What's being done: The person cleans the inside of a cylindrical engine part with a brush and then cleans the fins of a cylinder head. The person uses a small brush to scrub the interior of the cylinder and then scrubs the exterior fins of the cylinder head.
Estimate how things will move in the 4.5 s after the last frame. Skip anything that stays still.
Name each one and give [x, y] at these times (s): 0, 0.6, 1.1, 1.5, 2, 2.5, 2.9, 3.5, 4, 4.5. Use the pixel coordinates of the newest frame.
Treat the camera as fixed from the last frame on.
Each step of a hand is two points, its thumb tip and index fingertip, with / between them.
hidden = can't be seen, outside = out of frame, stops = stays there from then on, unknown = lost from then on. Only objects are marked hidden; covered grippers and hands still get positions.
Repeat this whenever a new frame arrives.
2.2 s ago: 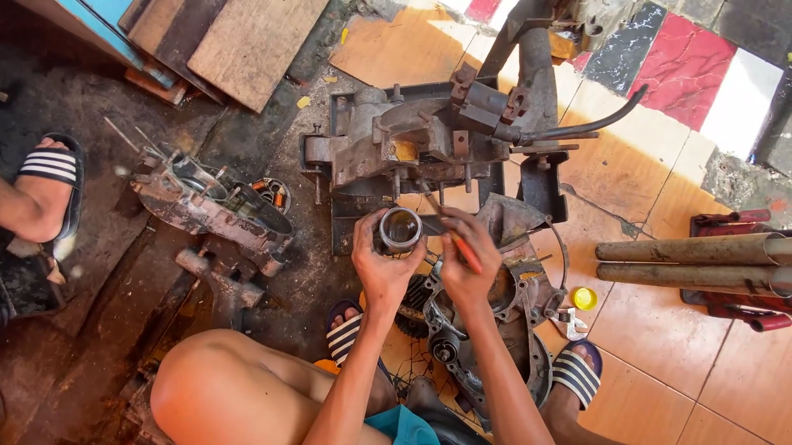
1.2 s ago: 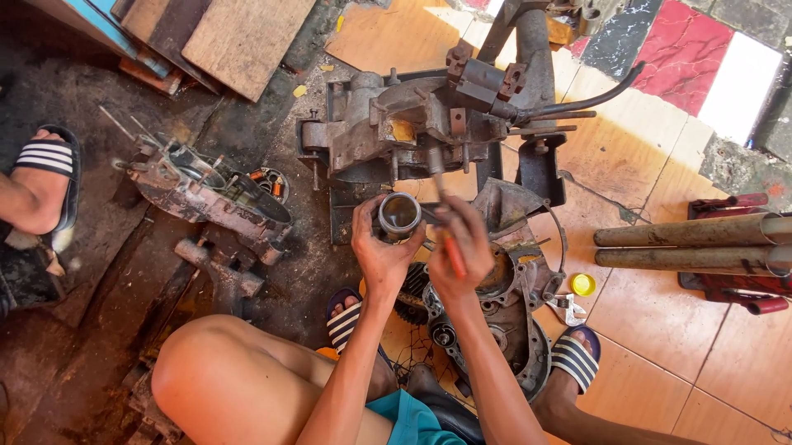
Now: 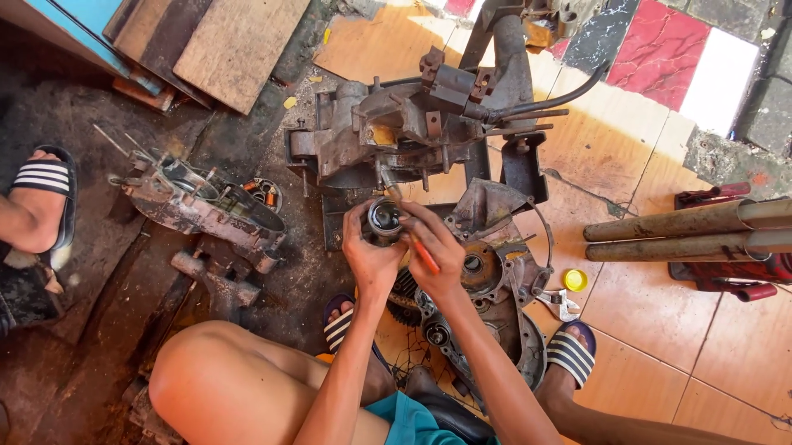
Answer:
small brush with red-tipped handle: [407, 224] [429, 208] [447, 216] [452, 213] [449, 208] [432, 213] [441, 201] [452, 210] [465, 207] [467, 220]
right hand: [410, 222]/[406, 215] [425, 210]/[419, 202] [440, 215]/[438, 207] [448, 212]/[445, 202] [440, 208]/[438, 200] [423, 213]/[419, 204] [437, 204]/[435, 193] [446, 209]/[445, 198] [462, 209]/[461, 200] [468, 230]/[470, 221]

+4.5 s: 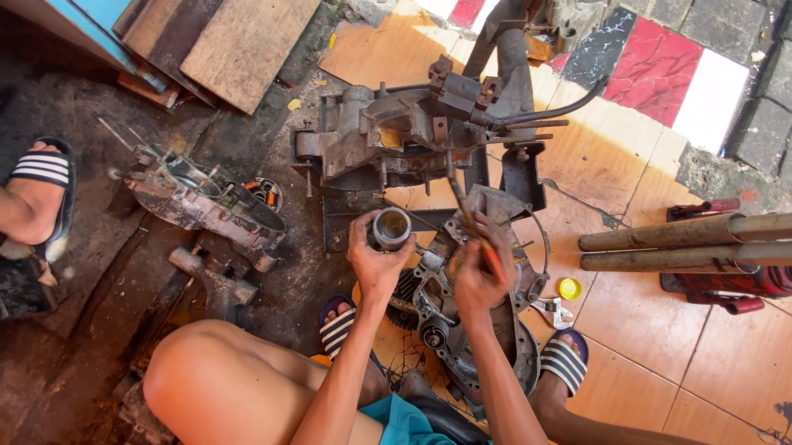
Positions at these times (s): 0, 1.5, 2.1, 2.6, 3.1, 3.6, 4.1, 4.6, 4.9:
small brush with red-tipped handle: [473, 225] [442, 210] [426, 211] [428, 226] [461, 222] [463, 221] [456, 223] [425, 221] [443, 210]
right hand: [474, 235]/[475, 226] [450, 222]/[452, 217] [420, 226]/[420, 223] [421, 239]/[417, 238] [457, 233]/[455, 223] [458, 233]/[458, 222] [455, 238]/[451, 226] [419, 227]/[419, 219] [436, 218]/[435, 212]

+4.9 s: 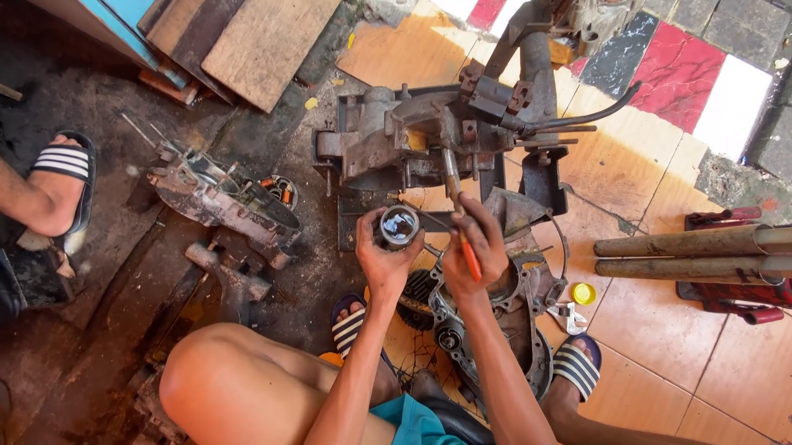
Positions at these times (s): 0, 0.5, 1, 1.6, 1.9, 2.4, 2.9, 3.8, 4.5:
small brush with red-tipped handle: [460, 214] [476, 210] [454, 215] [460, 217] [474, 213] [487, 215] [475, 216] [501, 214] [485, 216]
right hand: [453, 221]/[452, 215] [476, 224]/[471, 214] [457, 219]/[452, 213] [454, 212]/[452, 207] [466, 212]/[463, 207] [480, 219]/[475, 211] [473, 220]/[469, 209] [495, 209]/[494, 204] [481, 221]/[480, 218]

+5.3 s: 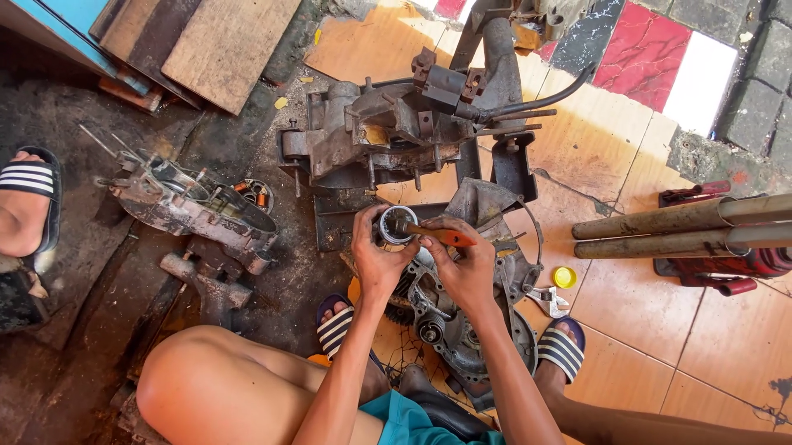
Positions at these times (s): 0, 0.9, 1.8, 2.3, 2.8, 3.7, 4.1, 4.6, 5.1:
small brush with red-tipped handle: [434, 232] [500, 187] [496, 184] [484, 199] [478, 202] [462, 209] [452, 211] [435, 211] [429, 210]
right hand: [424, 237]/[430, 227] [518, 190]/[512, 185] [514, 187]/[508, 182] [478, 189]/[477, 184] [481, 200]/[477, 195] [462, 208]/[458, 202] [449, 213]/[446, 208] [429, 216]/[427, 208] [423, 219]/[422, 210]

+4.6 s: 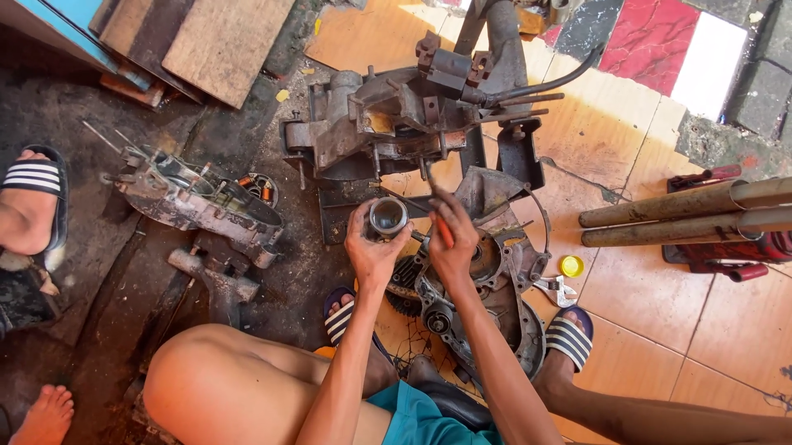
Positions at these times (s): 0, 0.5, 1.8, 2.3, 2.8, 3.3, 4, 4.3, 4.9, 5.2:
small brush with red-tipped handle: [437, 205] [431, 204] [445, 206] [452, 212] [424, 214] [416, 205] [412, 211] [409, 207] [423, 250] [406, 230]
right hand: [430, 210]/[429, 202] [425, 213]/[424, 204] [438, 208]/[434, 201] [451, 217]/[447, 213] [423, 220]/[415, 211] [420, 218]/[408, 204] [406, 207]/[408, 196] [406, 207]/[406, 192] [417, 246]/[413, 243] [395, 226]/[395, 222]

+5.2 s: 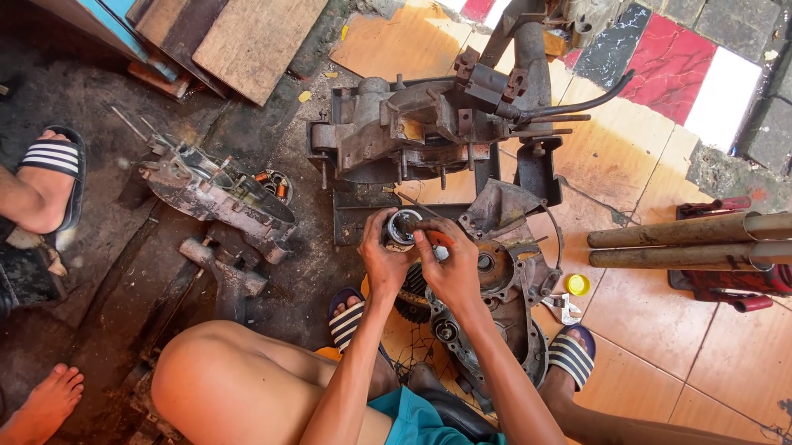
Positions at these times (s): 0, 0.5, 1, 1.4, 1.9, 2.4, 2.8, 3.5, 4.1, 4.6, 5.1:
small open jar of cleaning fluid: [402, 229] [400, 232] [383, 224] [383, 223] [382, 224] [385, 224] [386, 224] [388, 224] [383, 224] [372, 224] [366, 221]
small brush with red-tipped handle: [429, 234] [455, 244] [428, 208] [426, 210] [425, 209] [436, 210] [423, 209] [425, 210] [428, 208] [412, 211] [406, 212]
left hand: [420, 239]/[396, 210] [419, 240]/[392, 211] [403, 232]/[371, 209] [406, 230]/[370, 206] [407, 230]/[372, 206] [411, 230]/[374, 206] [412, 231]/[378, 207] [411, 230]/[376, 205] [408, 230]/[373, 206] [399, 226]/[360, 206] [395, 223]/[356, 205]
right hand: [419, 229]/[418, 225] [460, 239]/[453, 236] [420, 216]/[420, 205] [419, 217]/[419, 206] [423, 224]/[417, 211] [434, 221]/[428, 206] [416, 218]/[416, 206] [425, 212]/[422, 203] [421, 209]/[418, 204] [406, 212]/[408, 202] [401, 219]/[400, 206]

